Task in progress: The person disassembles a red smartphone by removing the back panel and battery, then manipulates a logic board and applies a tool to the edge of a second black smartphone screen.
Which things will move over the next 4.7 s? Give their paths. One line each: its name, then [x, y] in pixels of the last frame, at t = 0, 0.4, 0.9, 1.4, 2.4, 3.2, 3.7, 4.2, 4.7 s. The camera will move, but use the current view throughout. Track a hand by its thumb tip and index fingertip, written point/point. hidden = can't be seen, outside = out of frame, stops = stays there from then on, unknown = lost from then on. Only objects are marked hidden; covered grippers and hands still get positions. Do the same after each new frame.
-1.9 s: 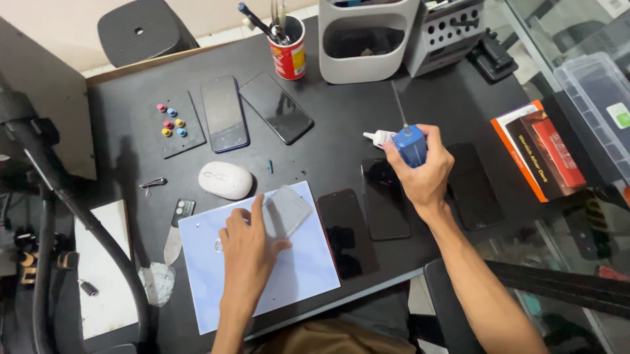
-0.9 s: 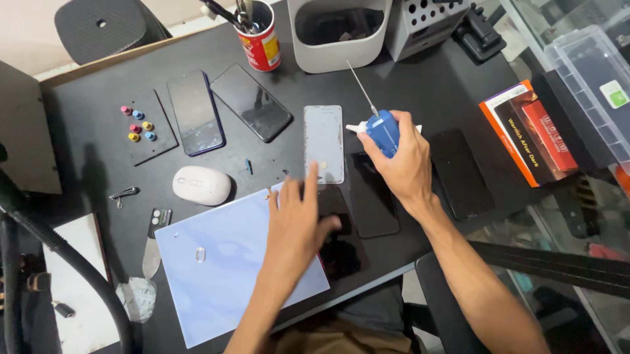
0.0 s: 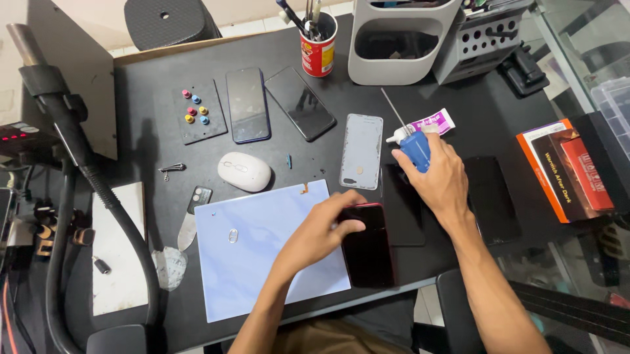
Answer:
blue rotary tool with metal rod: [416, 151] [418, 151] [420, 147] [418, 148] [417, 151] [427, 170] stops
red phone frame: [367, 246] [311, 244] [303, 258] [300, 256] [290, 257] [307, 220] [291, 217] stops
phone body with black screen and battery: [367, 246] [311, 244] [303, 258] [300, 256] [290, 257] [307, 221] [291, 219] [286, 219] [287, 214]
left hand: [364, 231]/[360, 208] [315, 198]/[346, 188] [303, 204]/[349, 198] [306, 205]/[344, 193] [298, 209]/[335, 195] [298, 210]/[263, 188] [290, 207]/[255, 164] [308, 210]/[277, 171] [313, 207]/[281, 163]
right hand: [395, 152]/[420, 134] [396, 150]/[424, 130] [399, 149]/[427, 131] [397, 150]/[426, 133] [397, 152]/[423, 127] [346, 218]/[345, 204] [319, 254]/[331, 237] [320, 255]/[308, 208] [319, 249]/[308, 206]

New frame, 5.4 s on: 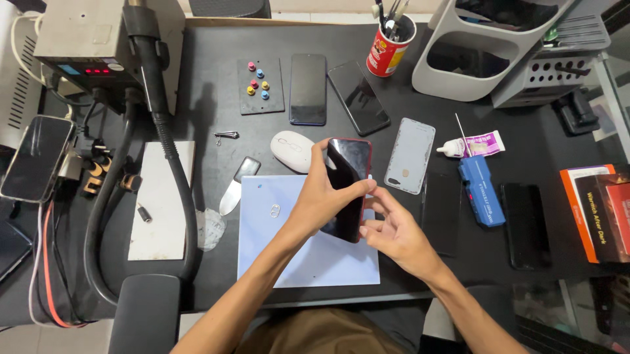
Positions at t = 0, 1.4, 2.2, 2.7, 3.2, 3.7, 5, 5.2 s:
red phone frame: [348, 189] [320, 215] [325, 220] [339, 219] [347, 227] [335, 210] [334, 221] [334, 221]
phone body with black screen and battery: [346, 189] [320, 215] [325, 220] [341, 219] [353, 225] [334, 210] [331, 221] [331, 221]
left hand: [370, 183]/[338, 143] [320, 197]/[295, 140] [327, 206]/[299, 143] [293, 181]/[307, 137] [301, 195]/[311, 139] [338, 212]/[312, 139] [336, 214]/[315, 148] [335, 214]/[315, 149]
right hand: [362, 232]/[356, 187] [360, 257]/[342, 205] [363, 244]/[350, 221] [380, 226]/[358, 209] [383, 220]/[357, 207] [364, 235]/[350, 211] [368, 274]/[353, 213] [367, 274]/[351, 212]

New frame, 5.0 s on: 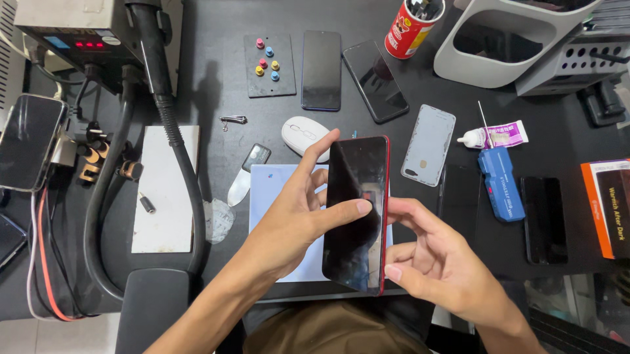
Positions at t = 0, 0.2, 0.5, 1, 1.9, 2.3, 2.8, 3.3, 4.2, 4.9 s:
red phone frame: [357, 214] [358, 215] [358, 215] [352, 210] [340, 192] [338, 195] [345, 210] [349, 205] [346, 201] [328, 207]
phone body with black screen and battery: [354, 214] [355, 215] [355, 215] [350, 210] [338, 192] [336, 195] [343, 210] [348, 205] [346, 203] [328, 209]
left hand: [364, 209]/[338, 136] [363, 209]/[337, 136] [362, 209]/[335, 136] [362, 208]/[329, 129] [348, 190]/[321, 132] [347, 194]/[325, 139] [354, 209]/[339, 154] [366, 216]/[340, 150] [362, 231]/[376, 172] [342, 239]/[382, 182]
right hand: [393, 271]/[376, 206] [392, 272]/[374, 206] [392, 274]/[376, 204] [385, 267]/[368, 205] [362, 217]/[350, 194] [363, 207]/[352, 200] [375, 187]/[366, 164] [379, 181]/[368, 170] [387, 217]/[373, 189] [384, 200]/[375, 197]

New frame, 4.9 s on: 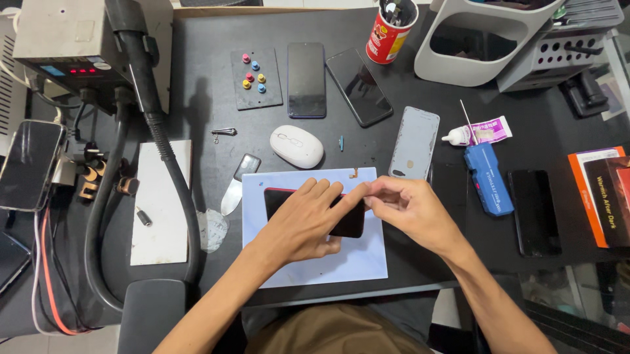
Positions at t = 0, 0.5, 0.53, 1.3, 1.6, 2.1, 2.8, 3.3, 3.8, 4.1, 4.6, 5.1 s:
red phone frame: [315, 211] [316, 195] [317, 192] [324, 171] [326, 174] [339, 189] [349, 201] [340, 195] [350, 212] [354, 221] [349, 205] [348, 208]
phone body with black screen and battery: [315, 213] [314, 199] [315, 195] [320, 171] [323, 174] [337, 189] [348, 201] [340, 195] [350, 212] [354, 221] [349, 205] [348, 208]
left hand: [332, 242]/[365, 184] [332, 216]/[386, 202] [332, 213]/[383, 197] [334, 183]/[301, 132] [327, 174]/[304, 132] [337, 188]/[321, 148] [364, 226]/[332, 159] [338, 228]/[327, 159] [341, 247]/[353, 180] [341, 255]/[360, 195] [337, 242]/[349, 178] [332, 243]/[351, 178]
right hand: [370, 201]/[361, 199] [362, 218]/[352, 200] [362, 213]/[354, 197] [340, 225]/[334, 192] [343, 223]/[338, 198] [357, 201]/[350, 195] [381, 174]/[371, 164] [378, 181]/[370, 182] [382, 195]/[363, 175] [380, 188]/[369, 187] [379, 195]/[358, 171] [378, 199]/[358, 177]

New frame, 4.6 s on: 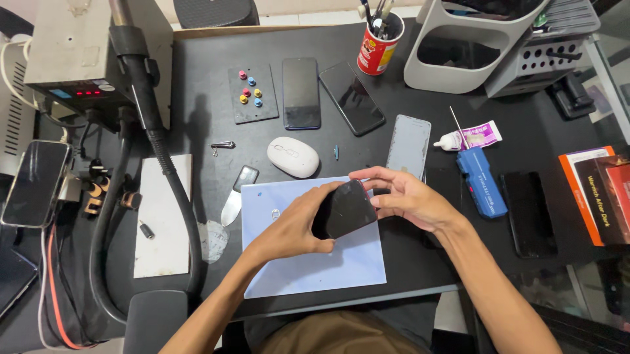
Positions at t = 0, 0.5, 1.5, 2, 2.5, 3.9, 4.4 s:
red phone frame: [343, 211] [342, 214] [336, 198] [336, 203] [336, 212] [318, 183] [320, 182]
phone body with black screen and battery: [343, 211] [341, 214] [335, 199] [336, 203] [336, 212] [317, 184] [316, 184]
left hand: [331, 247]/[341, 184] [327, 249]/[343, 185] [331, 234]/[330, 171] [325, 238]/[334, 178] [319, 245]/[337, 189] [320, 191]/[314, 158] [320, 192]/[318, 160]
right hand: [371, 200]/[350, 178] [370, 204]/[350, 183] [369, 195]/[352, 180] [369, 209]/[353, 192] [364, 215]/[344, 184] [335, 235]/[327, 193] [336, 233]/[325, 195]

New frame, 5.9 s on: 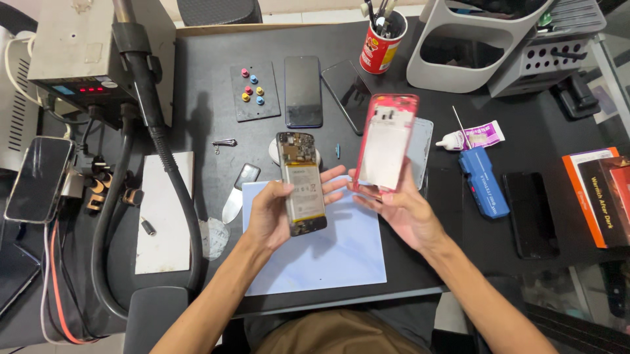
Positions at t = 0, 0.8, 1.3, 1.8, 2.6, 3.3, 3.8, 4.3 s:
red phone frame: [386, 144] [405, 147] stops
phone body with black screen and battery: [301, 184] [314, 196] [327, 202] [332, 206] [335, 212] [322, 197] [322, 199] [318, 187]
left hand: [292, 186]/[326, 161] [302, 173]/[338, 182] [302, 176]/[350, 186] [312, 179]/[355, 193] [326, 186]/[358, 201] [298, 175]/[340, 188] [308, 189]/[332, 173] [313, 191]/[313, 159]
right hand: [385, 194]/[382, 148] [414, 161]/[444, 127] [360, 201]/[355, 176] [359, 202]/[359, 187] [364, 212]/[367, 199] [324, 239]/[331, 201] [320, 245]/[337, 189] [322, 241]/[338, 190]

